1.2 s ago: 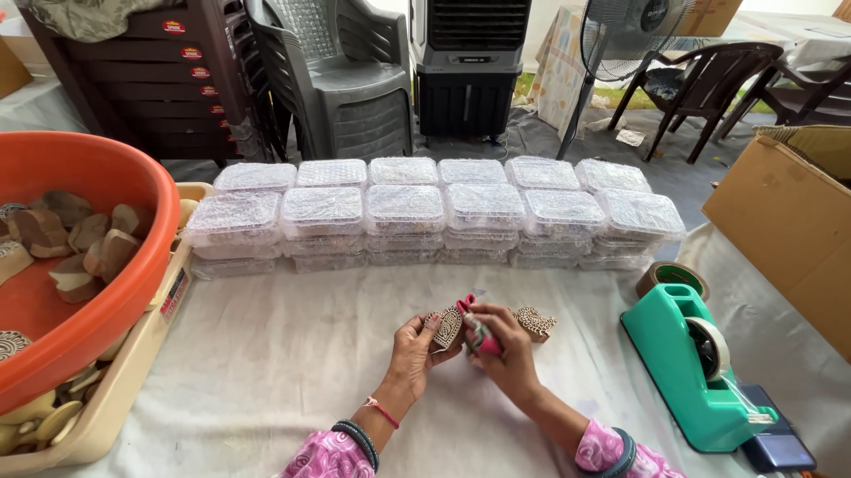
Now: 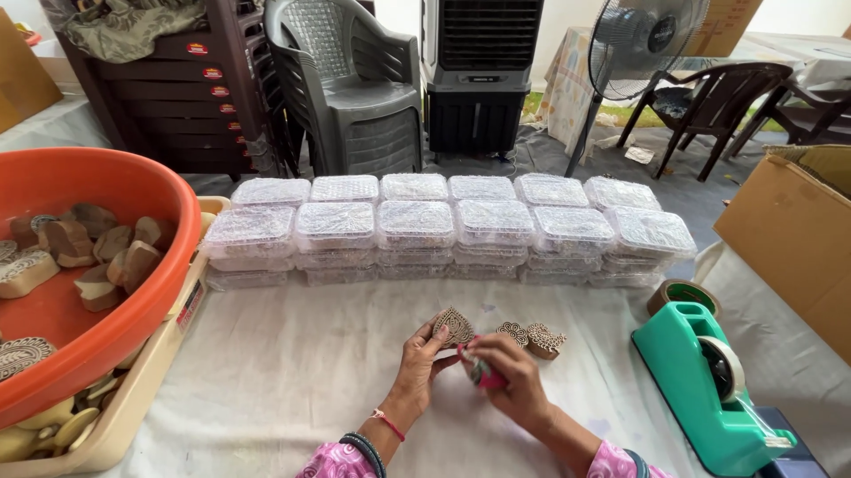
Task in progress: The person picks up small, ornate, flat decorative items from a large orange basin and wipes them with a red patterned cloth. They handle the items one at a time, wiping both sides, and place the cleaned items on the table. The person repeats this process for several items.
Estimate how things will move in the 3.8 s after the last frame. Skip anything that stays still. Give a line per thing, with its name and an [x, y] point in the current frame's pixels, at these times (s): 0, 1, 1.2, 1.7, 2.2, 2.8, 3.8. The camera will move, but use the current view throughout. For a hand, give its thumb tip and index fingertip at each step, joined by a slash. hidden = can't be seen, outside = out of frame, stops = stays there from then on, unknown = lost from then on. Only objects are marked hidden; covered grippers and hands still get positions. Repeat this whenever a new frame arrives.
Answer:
heart-shaped carved wooden block: [452, 328] [471, 357] [469, 354] stops
paisley-shaped carved wooden block: [544, 340] [544, 340] [544, 340] [549, 350] [546, 350] [599, 373] [525, 362]
red patterned cloth: [481, 368] [579, 326] [601, 350] [579, 358] [579, 360] [627, 377] [527, 330]
left hand: [446, 328]/[448, 312] [465, 359]/[458, 347] [470, 372]/[456, 346] stops
right hand: [484, 379]/[469, 353] [571, 305]/[572, 301] [573, 330]/[584, 319] [563, 369]/[550, 332] [559, 372]/[548, 326] [615, 388]/[600, 349] [514, 344]/[522, 320]

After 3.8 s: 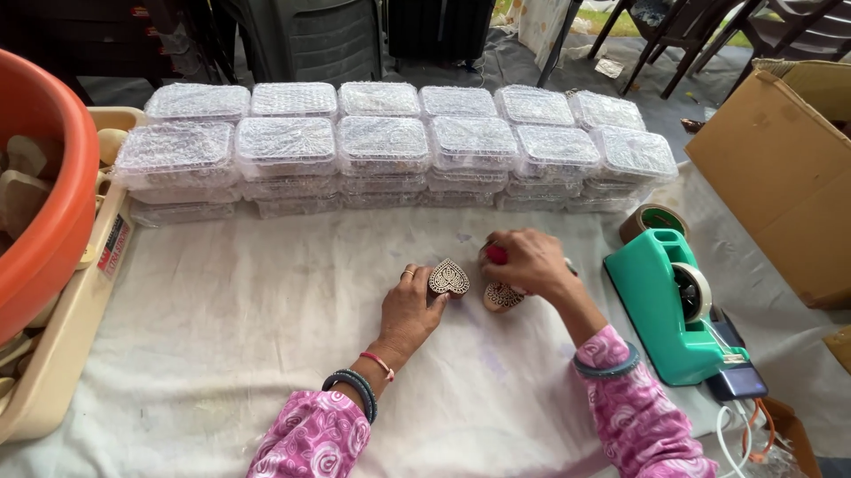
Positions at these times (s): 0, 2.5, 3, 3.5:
heart-shaped carved wooden block: [448, 279] [465, 286] stops
red patterned cloth: [503, 255] [543, 263] [538, 276] [540, 274]
left hand: [447, 298]/[431, 271] outside unknown
right hand: [489, 270]/[497, 245] [536, 269]/[535, 253] [529, 286]/[529, 258] [531, 285]/[529, 249]

